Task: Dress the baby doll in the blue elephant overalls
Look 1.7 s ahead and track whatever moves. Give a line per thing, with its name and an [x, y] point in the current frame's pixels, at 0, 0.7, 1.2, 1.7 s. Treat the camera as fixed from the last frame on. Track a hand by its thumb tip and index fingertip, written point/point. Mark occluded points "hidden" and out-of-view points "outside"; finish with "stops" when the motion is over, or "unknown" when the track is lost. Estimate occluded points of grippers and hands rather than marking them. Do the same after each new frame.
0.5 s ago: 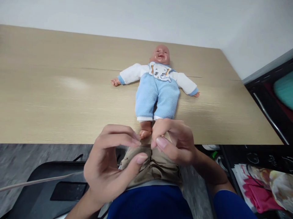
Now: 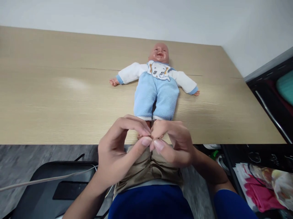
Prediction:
left hand: [151, 136]/[147, 136] [136, 86]/[129, 84] [139, 68]/[133, 78] [155, 70]/[148, 62]
right hand: [151, 157]/[151, 150] [183, 80]/[182, 85] [178, 82]/[175, 82] [185, 74]/[189, 85]

